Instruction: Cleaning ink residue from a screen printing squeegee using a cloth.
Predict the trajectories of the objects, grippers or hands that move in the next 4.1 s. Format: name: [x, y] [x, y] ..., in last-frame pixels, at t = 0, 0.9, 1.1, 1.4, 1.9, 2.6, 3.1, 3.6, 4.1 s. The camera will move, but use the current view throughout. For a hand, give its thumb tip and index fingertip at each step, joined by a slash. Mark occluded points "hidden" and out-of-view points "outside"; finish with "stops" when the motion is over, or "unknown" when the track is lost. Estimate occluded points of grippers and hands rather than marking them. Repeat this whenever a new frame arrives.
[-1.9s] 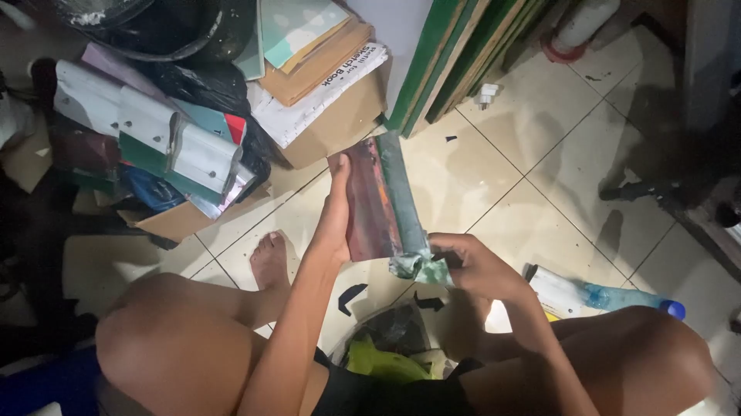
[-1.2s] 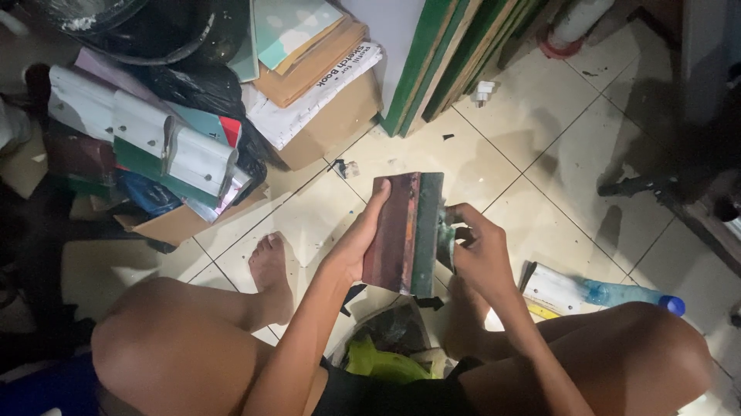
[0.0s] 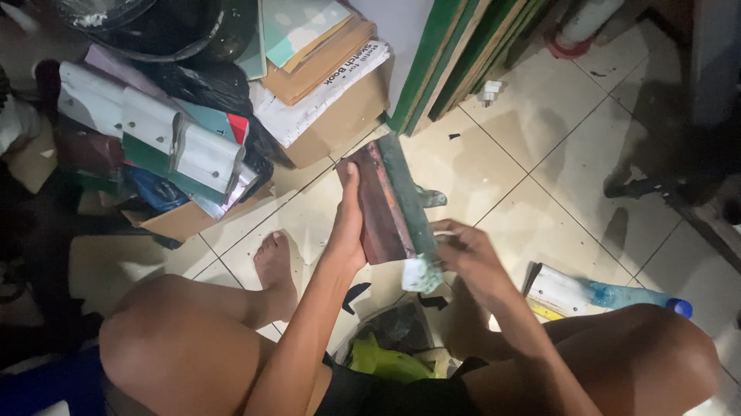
wooden squeegee with green blade: [387, 203] [409, 240] [406, 238] [404, 227] [409, 229] [403, 215] [399, 211] stops
ink-stained white cloth: [421, 274] [451, 242] [451, 242] [448, 222] [462, 215] [448, 221] [439, 216] [446, 221] [447, 219]
left hand: [356, 152]/[381, 178] [401, 178]/[418, 205] [394, 175]/[408, 198] [400, 166]/[412, 188] [404, 170]/[421, 195] [385, 152]/[391, 180] [381, 146]/[394, 176] [379, 147]/[387, 177] [383, 152]/[393, 179]
right hand: [431, 248]/[422, 232] [525, 214]/[474, 177] [484, 213]/[478, 177] [447, 234]/[438, 221] [466, 218]/[463, 207] [450, 240]/[449, 217] [445, 259]/[444, 202] [454, 249]/[449, 187] [433, 237]/[440, 218]

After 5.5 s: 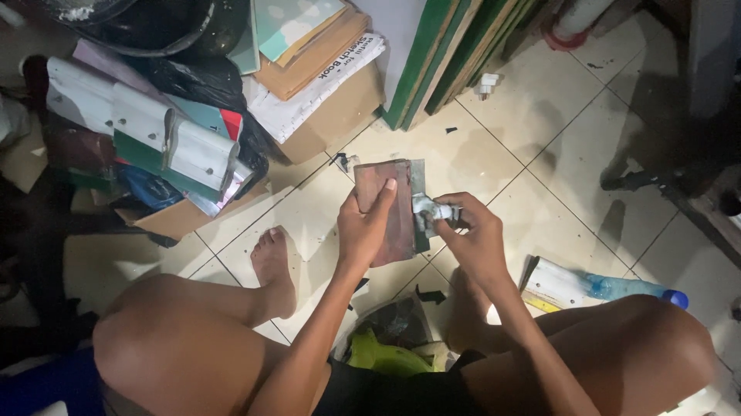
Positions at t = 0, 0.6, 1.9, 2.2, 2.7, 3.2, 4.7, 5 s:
wooden squeegee with green blade: [391, 211] [370, 195] [417, 206] [417, 201] [409, 224] [397, 260] [398, 245] [396, 235]
ink-stained white cloth: [433, 214] [425, 230] [478, 197] [467, 200] [466, 203] [429, 229] [429, 218] [433, 234]
left hand: [398, 181]/[384, 184] [364, 177]/[356, 173] [430, 217]/[398, 213] [430, 214]/[404, 193] [412, 195]/[386, 200] [397, 196]/[421, 243] [399, 233]/[422, 253] [410, 226]/[444, 248]
right hand: [436, 223]/[438, 202] [426, 242]/[421, 222] [477, 207]/[477, 188] [472, 204]/[464, 190] [469, 214]/[465, 184] [427, 239]/[423, 213] [440, 228]/[426, 208] [442, 242]/[428, 221]

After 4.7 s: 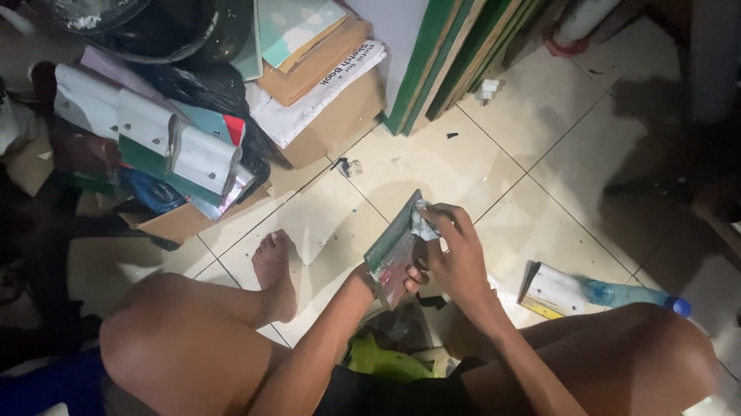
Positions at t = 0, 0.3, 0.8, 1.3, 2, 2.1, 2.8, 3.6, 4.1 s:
wooden squeegee with green blade: [395, 251] [393, 240] [398, 233] [390, 252] [386, 241] [380, 245] [387, 245] [393, 246] [390, 236]
ink-stained white cloth: [424, 223] [427, 240] [392, 280] [418, 229] [405, 244] [389, 247] [414, 224] [431, 209] [427, 225]
left hand: [396, 238]/[418, 258] [406, 231]/[440, 253] [425, 234]/[456, 258] [404, 243]/[428, 268] [420, 202]/[445, 241] [415, 200]/[439, 241] [405, 230]/[425, 243] [393, 217]/[420, 238] [371, 203]/[391, 219]
right hand: [435, 234]/[421, 214] [436, 247]/[422, 227] [400, 282]/[384, 270] [430, 239]/[416, 218] [418, 262]/[402, 248] [405, 271]/[386, 250] [432, 255]/[431, 214] [448, 226]/[446, 195] [441, 236]/[430, 205]

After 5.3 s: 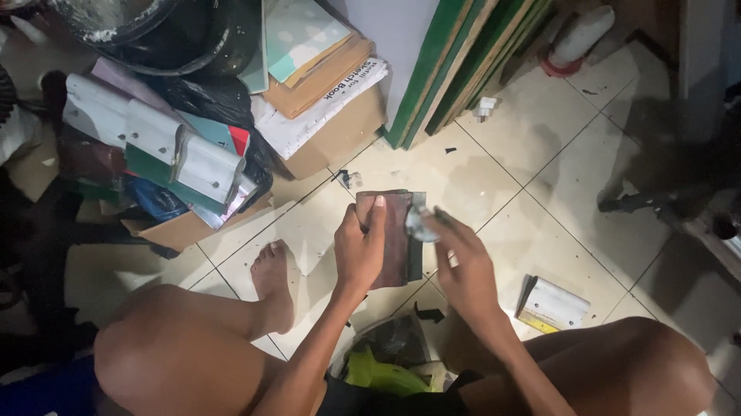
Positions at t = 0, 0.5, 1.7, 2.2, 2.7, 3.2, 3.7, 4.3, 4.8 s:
wooden squeegee with green blade: [391, 238] [401, 239] [398, 245] [390, 241] [373, 226] [379, 227] [403, 246] [416, 255] [401, 242]
ink-stained white cloth: [421, 224] [438, 225] [454, 253] [447, 272] [451, 260] [455, 240] [456, 238] [461, 232] [450, 251]
left hand: [377, 203]/[376, 222] [393, 206]/[381, 224] [382, 210]/[380, 229] [376, 194]/[377, 204] [380, 191]/[355, 186] [386, 189]/[360, 185] [409, 203]/[389, 201] [430, 216]/[406, 216] [402, 194]/[386, 199]
right hand: [443, 243]/[423, 218] [451, 237]/[438, 217] [449, 263]/[447, 248] [440, 280]/[440, 263] [447, 268]/[447, 250] [453, 256]/[465, 231] [449, 255]/[448, 245] [461, 245]/[458, 234] [452, 256]/[447, 243]

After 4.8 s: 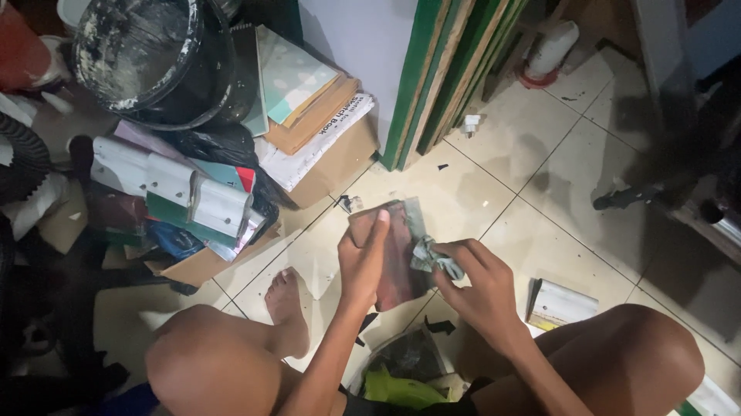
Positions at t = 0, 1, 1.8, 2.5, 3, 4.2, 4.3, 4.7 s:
wooden squeegee with green blade: [394, 254] [372, 231] [388, 253] [392, 252] [388, 256] [395, 256] stops
ink-stained white cloth: [437, 258] [448, 240] [445, 246] [440, 248] [436, 249] [448, 236] stops
left hand: [388, 212]/[377, 217] [342, 196]/[353, 228] [380, 231]/[426, 245] [387, 243]/[415, 251] [391, 247]/[411, 254] [384, 258]/[406, 263] [382, 259]/[407, 263] [376, 263]/[409, 261]
right hand: [440, 262]/[433, 250] [454, 231]/[447, 226] [457, 232]/[438, 233] [454, 230]/[432, 235] [450, 232]/[429, 239] [465, 223]/[446, 228] stops

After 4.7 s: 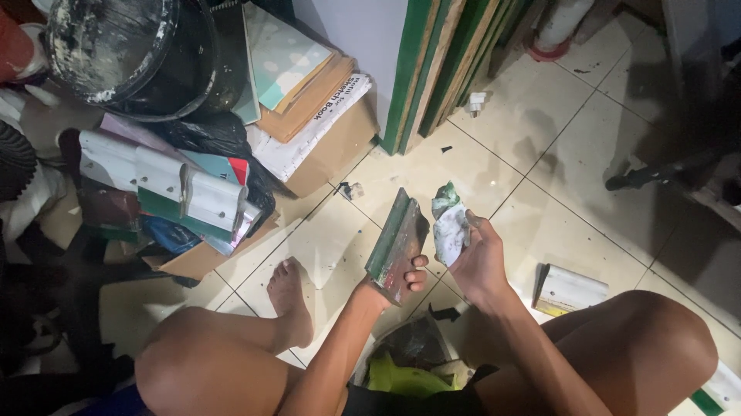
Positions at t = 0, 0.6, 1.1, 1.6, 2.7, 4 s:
wooden squeegee with green blade: [396, 246] [397, 247] [400, 246] [393, 257] [369, 170] [392, 207]
ink-stained white cloth: [449, 225] [462, 216] [461, 224] [450, 241] [499, 182] [438, 211]
left hand: [376, 252]/[410, 250] [384, 244]/[413, 253] [388, 244]/[408, 253] [400, 241]/[434, 259] [359, 181]/[350, 171] [379, 185]/[364, 227]
right hand: [466, 210]/[446, 215] [468, 204]/[457, 200] [464, 212]/[458, 205] [449, 239]/[445, 240] [501, 189]/[501, 177] [444, 229]/[443, 213]

